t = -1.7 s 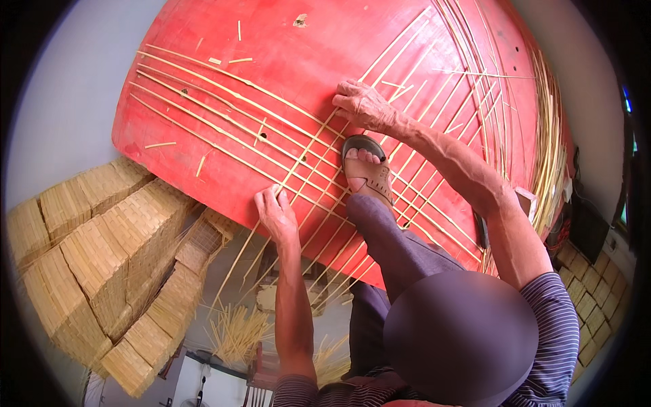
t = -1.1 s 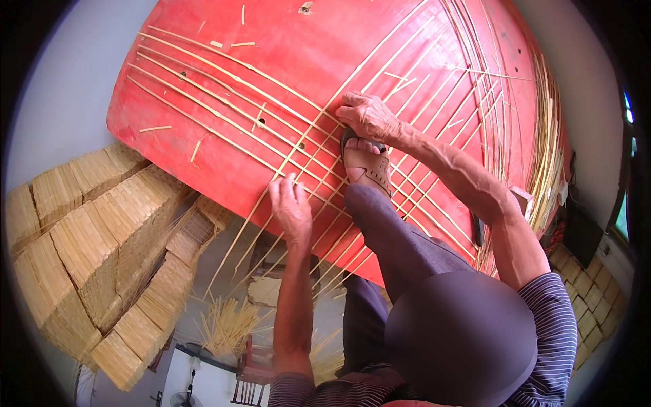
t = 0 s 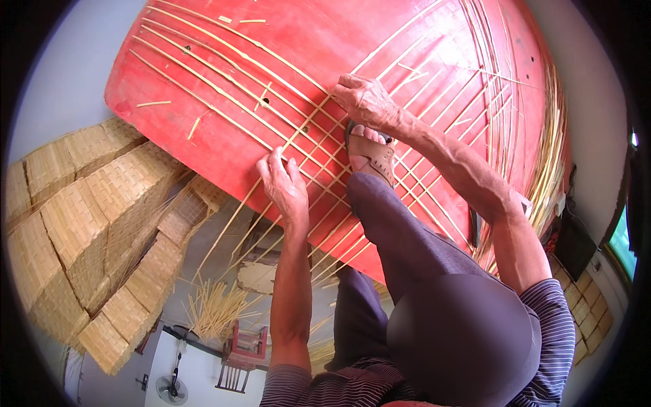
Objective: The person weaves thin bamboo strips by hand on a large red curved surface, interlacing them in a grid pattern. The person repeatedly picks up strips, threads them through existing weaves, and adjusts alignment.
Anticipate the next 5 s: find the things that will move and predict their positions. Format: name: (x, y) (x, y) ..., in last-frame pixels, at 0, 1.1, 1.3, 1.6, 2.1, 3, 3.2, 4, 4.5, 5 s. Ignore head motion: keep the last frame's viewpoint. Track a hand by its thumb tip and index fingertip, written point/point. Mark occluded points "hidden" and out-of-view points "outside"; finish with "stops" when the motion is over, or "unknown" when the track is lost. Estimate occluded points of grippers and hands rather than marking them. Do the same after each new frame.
thin bamboo cross strip: (303, 125) (317, 112) stops
thin bamboo cross strip: hidden hidden hidden hidden hidden (491, 87) (504, 175) (514, 144) (483, 44) (336, 46)
long thin bamboo strip: (325, 92) (325, 92) (325, 92) (325, 92) (325, 92) (346, 100) (348, 100) (350, 100) (356, 95) (333, 99)
long thin bamboo strip: (308, 120) (303, 132) (304, 132) (304, 134) (314, 124) stops
long thin bamboo strip: (299, 130) (294, 142) (296, 143) (295, 144) (305, 133) stops
long thin bamboo strip: (289, 141) (289, 141) (280, 155) (282, 155) (331, 133) (332, 136) (331, 137) (328, 139) (342, 137) (305, 139)
left hand: (295, 161)/(285, 149) (241, 110)/(241, 112) (246, 105)/(243, 104) (244, 99)/(244, 102) (234, 76)/(253, 61) (207, 64)/(229, 44) (200, 66)/(221, 45) (167, 73)/(208, 46) (218, 64)/(237, 35) (196, 80)/(198, 75)
right hand: (344, 101)/(344, 97) (288, 109)/(298, 105) (291, 108)/(292, 107) (287, 110)/(288, 113) (301, 77)/(301, 74) (485, 93)/(481, 109) (507, 173)/(510, 184) (522, 141)/(522, 145) (359, 57)/(363, 46) (348, 53)/(359, 53)

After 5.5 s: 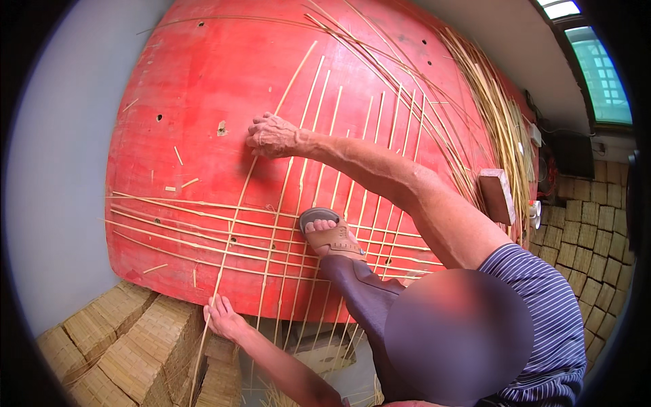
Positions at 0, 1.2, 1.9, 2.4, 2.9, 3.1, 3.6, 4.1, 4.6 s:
thin bamboo cross strip: (277, 219) (277, 219) (277, 219) (273, 242) (274, 242) (274, 244) (270, 260) stops
thin bamboo cross strip: (240, 200) (243, 224) (257, 234) (255, 239) (255, 239) (255, 239) (253, 244) (253, 246) (251, 250)
left hand: (207, 304)/(206, 304) (237, 275)/(230, 268) (257, 277)/(247, 272) (276, 277)/(266, 274) (276, 277)/(268, 274) (276, 276)/(268, 274) (255, 251)/(250, 259) stops
right hand: (258, 157)/(260, 147) (254, 177)/(256, 174) (267, 178)/(268, 174) (289, 202)/(282, 202) (291, 201)/(282, 201) (292, 201)/(283, 202) (283, 240)/(283, 237) (286, 243)/(284, 235) (288, 254)/(278, 238)

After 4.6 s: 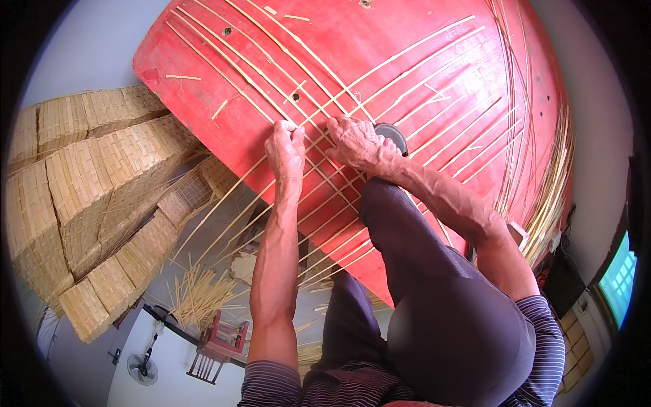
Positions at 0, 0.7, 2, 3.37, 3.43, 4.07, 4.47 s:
thin bamboo cross strip: hidden hidden hidden hidden hidden (291, 23) (305, 52)
long thin bamboo strip: (360, 106) (322, 66) (333, 65) stops
long thin bamboo strip: (327, 115) (327, 115) (333, 71) (347, 97) (352, 97) (357, 111) (363, 108)
long thin bamboo strip: (314, 144) (312, 145) (374, 132) (315, 116) (320, 115) (336, 128) (342, 126)
long thin bamboo strip: (314, 167) (302, 155) (359, 143) (299, 128) (305, 127) (322, 140) (328, 138)
left hand: (301, 126)/(294, 129) (257, 113)/(250, 115) (237, 10)/(249, 1) (160, 8)/outside (164, 21)/(228, 4) (198, 51)/(196, 46) (204, 123)/(207, 115)
right hand: (331, 151)/(335, 129) (325, 84)/(326, 78) (315, 87)/(316, 79) (478, 4)/outside (445, 2)/outside (355, 23)/(369, 23) (373, 22)/(379, 21)

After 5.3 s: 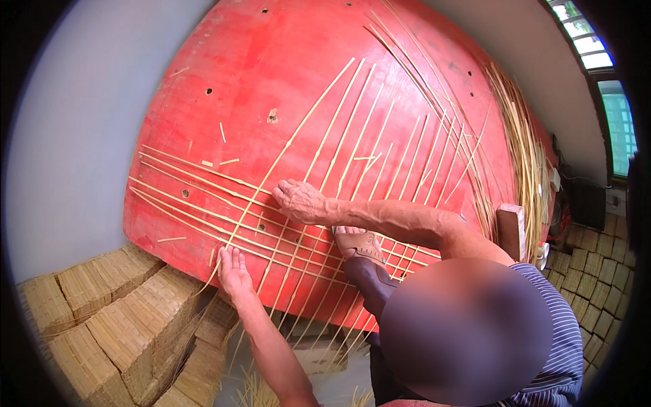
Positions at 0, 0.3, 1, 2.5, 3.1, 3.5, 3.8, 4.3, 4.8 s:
thin bamboo cross strip: (285, 227) (285, 227) (285, 227) (285, 227) (285, 227) (285, 227) (285, 227) (279, 239) (281, 238)
thin bamboo cross strip: (256, 191) (258, 193) (265, 224) (267, 232) (268, 232) stops
left hand: (220, 252)/(221, 247) (224, 251)/(225, 247) (249, 255)/(249, 252) (252, 336)/(252, 328) (249, 318)/(250, 311) (267, 253)/(254, 247) (267, 252)/(257, 245) (265, 254)/(255, 246) (283, 258)/(272, 254)
right hand: (283, 209)/(281, 195) (277, 211)/(271, 186) (291, 196)/(286, 192) (291, 193)/(290, 191) (287, 193)/(289, 190) (284, 194)/(286, 188) (288, 195)/(287, 188) (303, 212)/(297, 205) (300, 197)/(298, 194)

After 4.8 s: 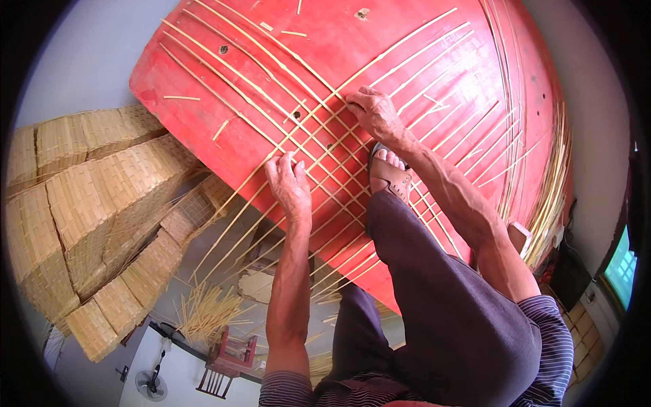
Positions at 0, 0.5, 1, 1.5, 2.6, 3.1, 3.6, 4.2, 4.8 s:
long thin bamboo strip: (344, 101) (344, 101) (344, 101) (360, 100) (339, 84) (338, 84) (337, 85) (343, 84) (344, 100)
long thin bamboo strip: (336, 115) (336, 115) (336, 115) (336, 115) (336, 115) (336, 115) (336, 115) (336, 115) (320, 100)
left hand: (302, 162)/(292, 151) (301, 162)/(293, 154) (300, 163)/(293, 152) (317, 86)/(317, 72) (289, 46)/(291, 52) (309, 59)/(304, 56) (318, 67)/(321, 71) (337, 82)/(336, 82) (276, 63)/(268, 68)
right hand: (351, 104)/(350, 101) (351, 105)/(350, 103) (352, 104)/(353, 104) (363, 119)/(361, 114) (341, 93)/(340, 115) (340, 94)/(339, 113) (339, 93)/(339, 113) (340, 93)/(337, 112) (328, 103)/(328, 122)

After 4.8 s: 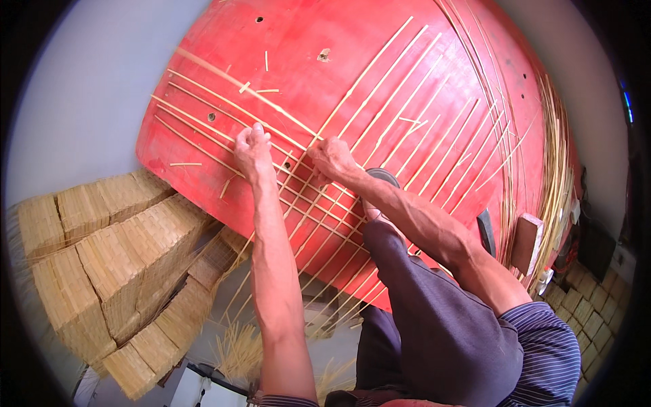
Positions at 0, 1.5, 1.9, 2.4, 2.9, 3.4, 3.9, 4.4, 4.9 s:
long thin bamboo strip: (304, 149) (296, 154) (313, 169) stops
long thin bamboo strip: (309, 168) (309, 168) (296, 162) (300, 163) (304, 164) stops
long thin bamboo strip: (306, 183) (306, 183) (306, 183) (296, 183) (288, 182) (281, 182) (288, 174) stops
left hand: (259, 122)/(255, 125) (293, 134)/(296, 139) (244, 118)/(249, 128) (285, 134)/(290, 136) (319, 129)/(311, 128) (243, 144)/(248, 143) (270, 148)/(277, 150) (277, 163)/(285, 166) (230, 157)/(234, 158)
right hand: (314, 148)/(318, 165) (315, 147)/(322, 158) (308, 157)/(311, 170) (313, 163)/(316, 176) (312, 168)/(317, 179) (303, 168)/(309, 176) (298, 170)/(307, 181) (298, 171)/(305, 186) (293, 180)/(300, 198)

